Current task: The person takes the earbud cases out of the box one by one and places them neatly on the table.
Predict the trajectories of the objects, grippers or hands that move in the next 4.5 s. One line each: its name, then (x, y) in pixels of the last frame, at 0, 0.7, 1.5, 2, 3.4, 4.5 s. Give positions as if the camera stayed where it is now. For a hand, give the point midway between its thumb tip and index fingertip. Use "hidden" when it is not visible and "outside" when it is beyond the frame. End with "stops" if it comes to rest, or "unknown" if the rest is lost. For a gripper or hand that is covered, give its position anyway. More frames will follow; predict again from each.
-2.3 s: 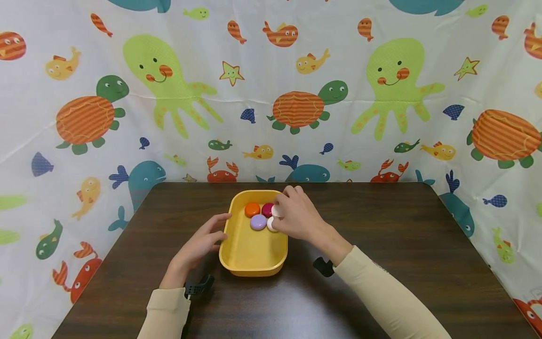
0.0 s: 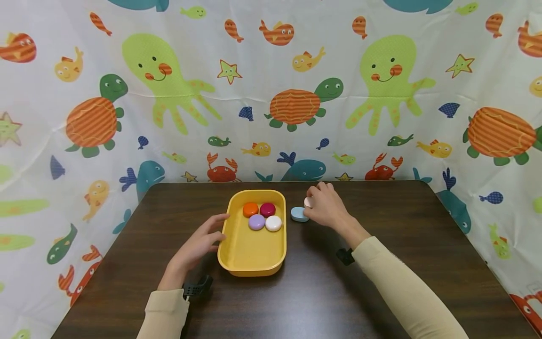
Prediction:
pale pink oval earbud case: (309, 202) (314, 205) (317, 212) (317, 212) hidden hidden
right hand: (289, 202) (294, 204) (298, 210) (299, 211) (289, 202) (273, 201)

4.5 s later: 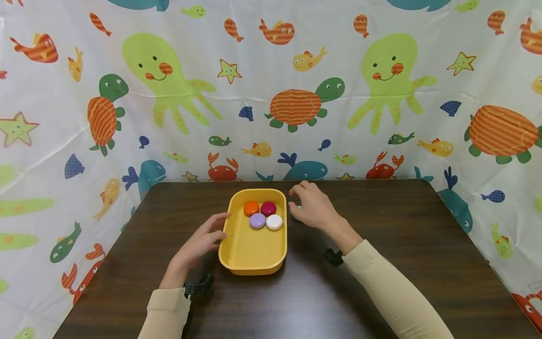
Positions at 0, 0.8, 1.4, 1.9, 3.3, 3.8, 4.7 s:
lavender round earbud case: (257, 220) (257, 220) (257, 220) (257, 220) (254, 224) (252, 229) (250, 238)
right hand: (274, 200) (258, 205) (249, 207) (243, 208) (236, 224) (234, 228) (231, 238)

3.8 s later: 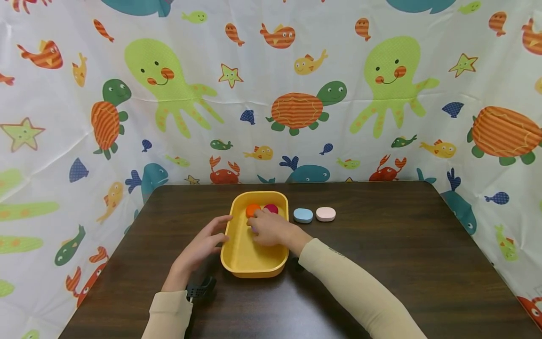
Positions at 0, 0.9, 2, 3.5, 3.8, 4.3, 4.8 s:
lavender round earbud case: (254, 231) (252, 241) (257, 243) (269, 232) (271, 225) (281, 219) (292, 214)
right hand: (236, 230) (233, 241) (238, 244) (251, 234) (253, 227) (262, 221) (271, 214)

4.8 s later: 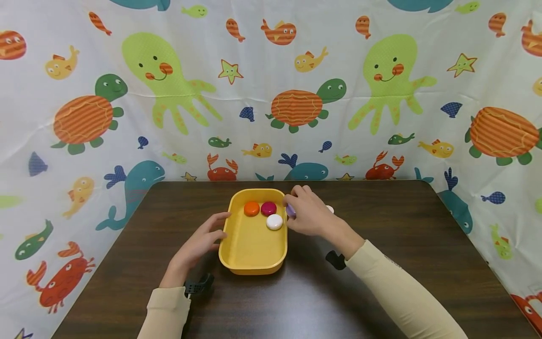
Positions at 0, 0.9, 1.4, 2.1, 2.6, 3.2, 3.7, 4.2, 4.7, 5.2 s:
lavender round earbud case: (290, 212) (312, 207) (323, 203) (334, 203) (335, 207) (337, 209) (342, 210) stops
right hand: (270, 213) (291, 208) (300, 204) (314, 205) (316, 208) (318, 210) (319, 206) (312, 199) (302, 198) (292, 198)

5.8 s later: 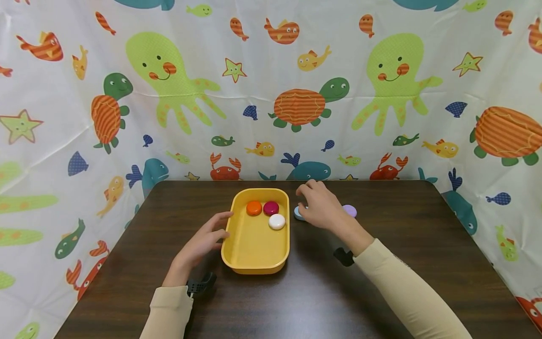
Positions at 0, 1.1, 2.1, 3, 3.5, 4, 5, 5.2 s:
white round earbud case: (277, 221) (277, 221) hidden hidden hidden hidden (255, 233) (255, 232)
right hand: (281, 200) (260, 204) (248, 209) (241, 218) (242, 221) (241, 226) (237, 234) (237, 232)

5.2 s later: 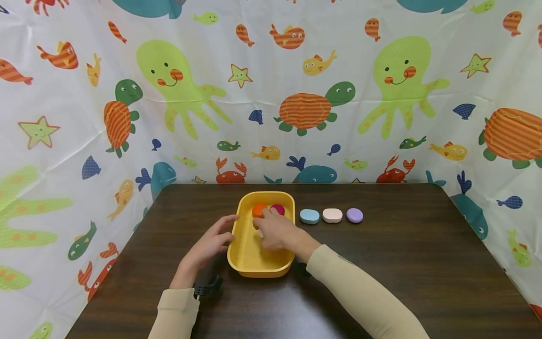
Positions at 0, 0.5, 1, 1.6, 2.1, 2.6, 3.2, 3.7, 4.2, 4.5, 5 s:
white round earbud case: (261, 234) (264, 230) (269, 228) (280, 226) (293, 223) (301, 221) (304, 227) (305, 231) stops
right hand: (242, 235) (245, 230) (250, 228) (261, 229) (272, 224) (280, 222) (284, 226) (285, 231) (286, 234) (285, 235) (285, 230)

